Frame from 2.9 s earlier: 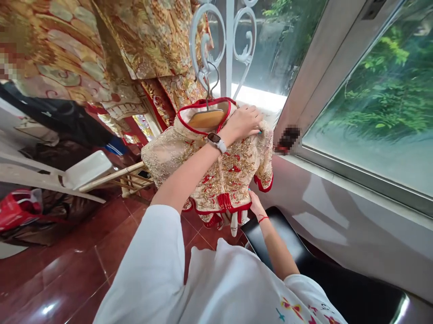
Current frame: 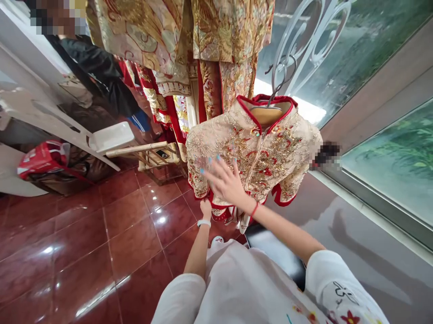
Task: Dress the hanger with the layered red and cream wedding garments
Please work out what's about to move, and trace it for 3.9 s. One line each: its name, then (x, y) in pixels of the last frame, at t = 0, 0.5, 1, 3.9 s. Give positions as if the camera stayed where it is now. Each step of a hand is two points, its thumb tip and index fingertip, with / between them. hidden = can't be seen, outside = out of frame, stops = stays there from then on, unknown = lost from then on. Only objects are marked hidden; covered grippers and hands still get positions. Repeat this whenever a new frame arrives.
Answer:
cream embroidered jacket with red trim: (252, 157) (246, 159) (246, 160) (241, 159)
left hand: (208, 197)/(208, 196) (195, 188)/(191, 183) (196, 110)/(199, 121) (295, 148)/(310, 137)
right hand: (215, 183)/(201, 172) (261, 185)/(260, 177) (319, 134)/(312, 140) (261, 191)/(267, 184)

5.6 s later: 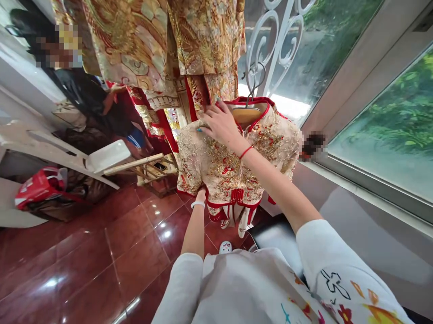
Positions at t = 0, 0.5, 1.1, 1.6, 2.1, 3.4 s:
right hand: (201, 125)/(197, 116) (199, 121)/(205, 124) (219, 186)/(213, 175) (242, 205)/(237, 196) (260, 196)/(260, 194) (266, 192)/(266, 189)

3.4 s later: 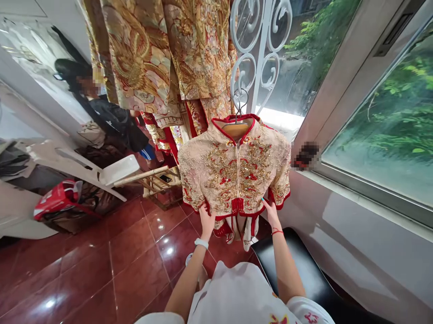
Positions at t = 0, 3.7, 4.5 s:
left hand: (212, 211)/(207, 204) (244, 216)/(247, 221) (233, 217)/(233, 219)
right hand: (264, 201)/(265, 198) (249, 164)/(253, 171) (234, 213)/(238, 221)

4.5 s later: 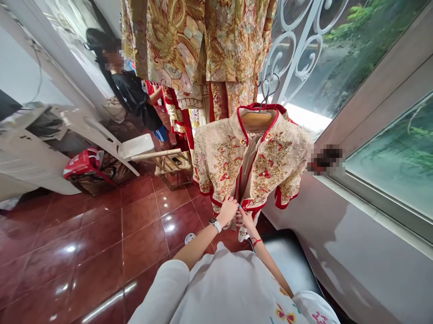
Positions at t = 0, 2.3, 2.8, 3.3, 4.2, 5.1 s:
cream embroidered jacket with red trim: (249, 162) hidden (362, 302) stops
cream skirt with red panels: (245, 227) hidden (257, 167) (253, 170) (252, 171) (256, 174)

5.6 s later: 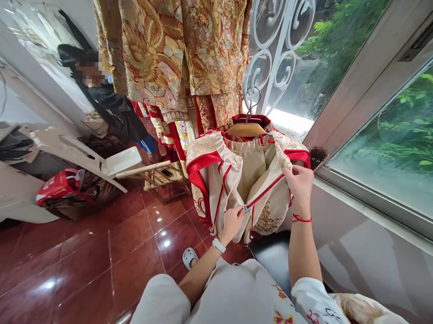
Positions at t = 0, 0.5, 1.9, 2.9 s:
cream skirt with red panels: (247, 184) (251, 187) (253, 200) (244, 190)
left hand: (244, 211)/(248, 213) (228, 164)/(231, 149) (218, 162)/(219, 156) (222, 167)/(222, 159)
right hand: (284, 170)/(290, 178) (301, 148)/(302, 142) (301, 161)/(312, 143) unknown

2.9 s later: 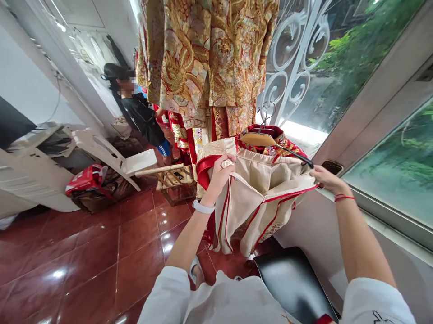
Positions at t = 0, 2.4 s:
cream skirt with red panels: (254, 193) (326, 311)
wooden hanger with black arms: (259, 140) (269, 132)
left hand: (234, 171)/(234, 164) (221, 137)/(223, 139)

